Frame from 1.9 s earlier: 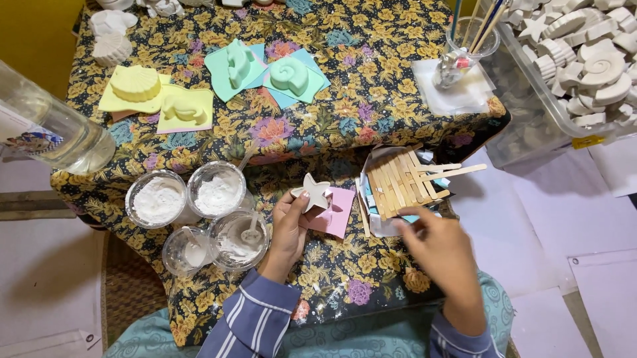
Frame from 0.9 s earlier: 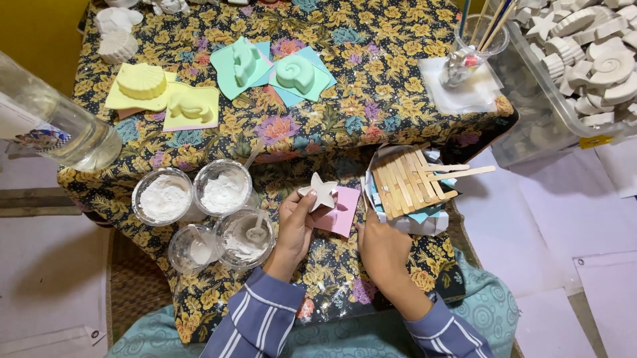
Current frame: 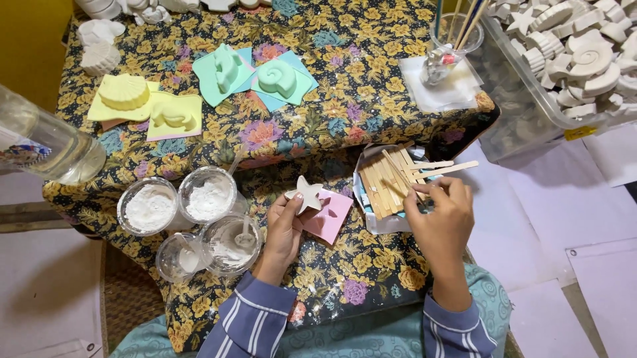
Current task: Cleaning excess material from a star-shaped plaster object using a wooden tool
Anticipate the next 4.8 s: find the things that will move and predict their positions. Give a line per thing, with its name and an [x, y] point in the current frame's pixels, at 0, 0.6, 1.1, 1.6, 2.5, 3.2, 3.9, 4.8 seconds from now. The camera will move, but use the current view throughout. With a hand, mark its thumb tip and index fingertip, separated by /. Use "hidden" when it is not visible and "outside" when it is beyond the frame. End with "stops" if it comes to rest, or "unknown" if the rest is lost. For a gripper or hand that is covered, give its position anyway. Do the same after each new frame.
small wooden stick tool: [402, 192] [461, 197] [442, 198] [417, 199] [417, 199] [468, 186] [453, 196] [443, 198]
right hand: [416, 192]/[418, 187] [473, 208]/[468, 202] [431, 190]/[433, 174] [419, 172]/[422, 157] [446, 188]/[450, 189] [490, 182]/[493, 185] [427, 206]/[439, 190] [435, 208]/[428, 190]

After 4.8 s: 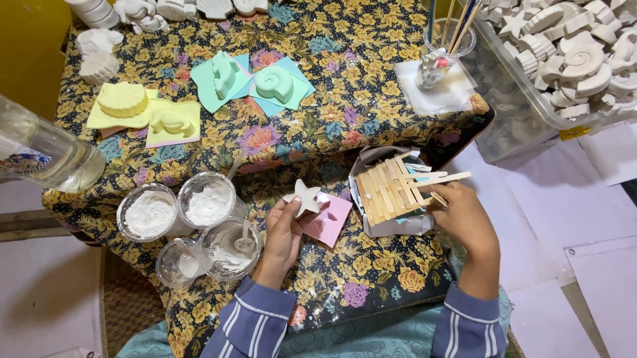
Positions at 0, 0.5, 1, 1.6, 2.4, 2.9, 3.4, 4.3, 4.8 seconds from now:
white plaster star: [305, 197] [304, 196] [304, 197] [304, 195] [317, 201] [315, 202] [322, 205] stops
small wooden stick tool: [440, 200] [436, 187] [435, 195] [444, 185] [354, 197] [327, 203] [320, 206] [324, 200] [323, 199]
woven popsicle-stick mat: [392, 190] [388, 178] [388, 185] [389, 169] [385, 187] stops
left hand: [297, 200]/[302, 198] [296, 199]/[302, 196] [296, 200]/[302, 198] [296, 200]/[301, 197] [315, 209]/[313, 207] [316, 208]/[307, 212] [323, 212]/[310, 216] stops
right hand: [433, 210]/[426, 192] [425, 182]/[421, 174] [425, 208]/[417, 188] [423, 175]/[421, 174] [374, 198]/[356, 196] [349, 210]/[349, 205] [343, 211]/[340, 206] [354, 204]/[349, 199] [352, 204]/[348, 199]

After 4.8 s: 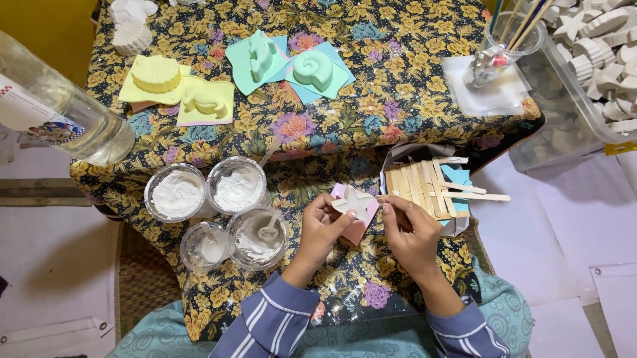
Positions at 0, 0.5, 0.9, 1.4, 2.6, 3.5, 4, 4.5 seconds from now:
white plaster star: [353, 204] [350, 206] [345, 204] [351, 207] [351, 207] [351, 207] [358, 213] [358, 217]
small wooden stick tool: [383, 201] [386, 202] [381, 212] [370, 218] [379, 201] [384, 199] [393, 213] [389, 222]
left hand: [356, 213]/[340, 212] [349, 207]/[343, 203] [343, 201]/[339, 195] [350, 207]/[346, 198] [349, 207]/[345, 201] [350, 207]/[346, 201] [360, 215]/[354, 204] [366, 219]/[365, 213]
right hand: [386, 203]/[382, 198] [388, 207]/[385, 203] [385, 213]/[378, 211] [374, 218]/[371, 214] [384, 203]/[383, 201] [389, 199]/[389, 195] [371, 216]/[376, 215] [372, 224]/[375, 194]

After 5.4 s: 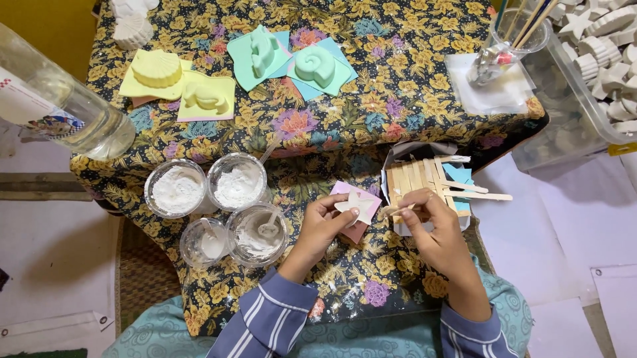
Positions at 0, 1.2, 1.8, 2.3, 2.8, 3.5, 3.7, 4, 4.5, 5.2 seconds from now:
small wooden stick tool: [400, 210] [379, 219] [391, 204] [381, 207] [385, 202] [389, 203] [382, 207] [392, 203] [407, 197] [392, 213]
left hand: [354, 210]/[350, 196] [358, 213]/[352, 196] [352, 208]/[346, 195] [353, 210]/[346, 189] [354, 212]/[346, 188] [355, 212]/[348, 190] [354, 212]/[348, 190] [355, 212]/[348, 189] [355, 212]/[349, 191] [363, 224]/[357, 200]
right hand: [405, 208]/[398, 204] [386, 222]/[383, 218] [389, 206]/[386, 200] [385, 212]/[383, 206] [388, 207]/[388, 203] [389, 208]/[391, 202] [386, 212]/[384, 206] [393, 207]/[393, 201] [403, 200]/[403, 191] [372, 217]/[377, 201]

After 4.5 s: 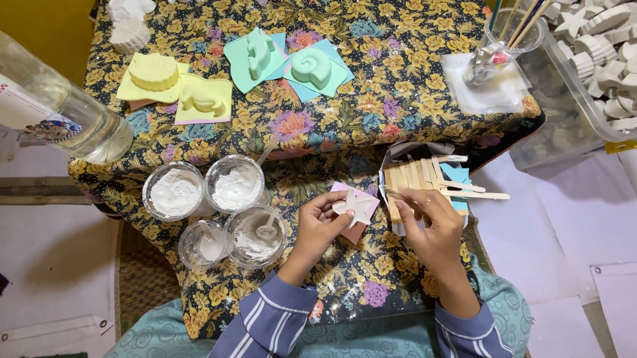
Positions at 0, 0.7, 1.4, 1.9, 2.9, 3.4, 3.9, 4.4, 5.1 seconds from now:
small wooden stick tool: [403, 197] [389, 214] [393, 214] [403, 208] [410, 210] [390, 202] [378, 225] stops
left hand: [352, 213]/[346, 192] [360, 225]/[354, 201] [358, 221]/[353, 198] [357, 218]/[352, 197] [358, 217]/[352, 205] [346, 206]/[343, 202] [349, 208]/[344, 203] [355, 214]/[350, 207] [355, 216]/[351, 208]
right hand: [400, 200]/[399, 191] [369, 218]/[373, 202] [371, 218]/[373, 203] [385, 204]/[383, 197] [372, 216]/[374, 203] [394, 215]/[392, 212] [380, 229]/[378, 224] stops

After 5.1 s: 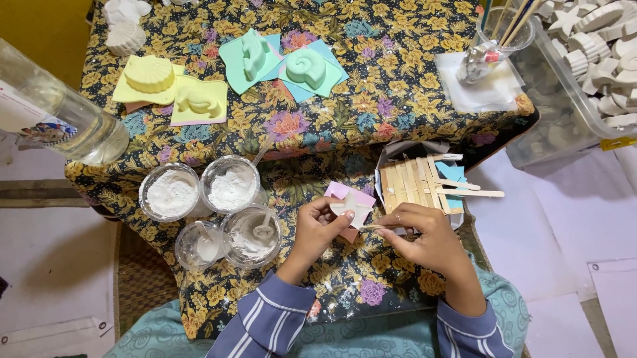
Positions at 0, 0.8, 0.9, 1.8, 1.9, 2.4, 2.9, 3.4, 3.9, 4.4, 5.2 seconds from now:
white plaster star: [350, 210] [348, 207] [347, 207] [350, 209] [350, 209] [335, 201] [333, 201] [336, 201] [336, 202] [337, 203] [350, 217]
small wooden stick tool: [374, 228] [374, 224] [372, 229] [385, 210] [382, 213] [371, 201] [363, 214] [364, 213] [365, 213] [386, 215] [393, 208]
left hand: [351, 215]/[347, 207] [350, 210]/[347, 206] [349, 209]/[346, 205] [352, 210]/[339, 209] [351, 210]/[339, 210] [340, 199]/[335, 202] [339, 198]/[336, 199] [339, 200]/[333, 199] [338, 200]/[334, 201] [338, 203]/[335, 202] [358, 219]/[352, 215]
right hand: [377, 229]/[375, 224] [379, 226]/[375, 221] [376, 230]/[373, 225] [370, 211]/[374, 219] [362, 217]/[370, 210] [380, 212]/[375, 205] [368, 222]/[361, 212] [368, 222]/[361, 212] [368, 220]/[361, 207] [376, 212]/[374, 199] [368, 213]/[367, 204]

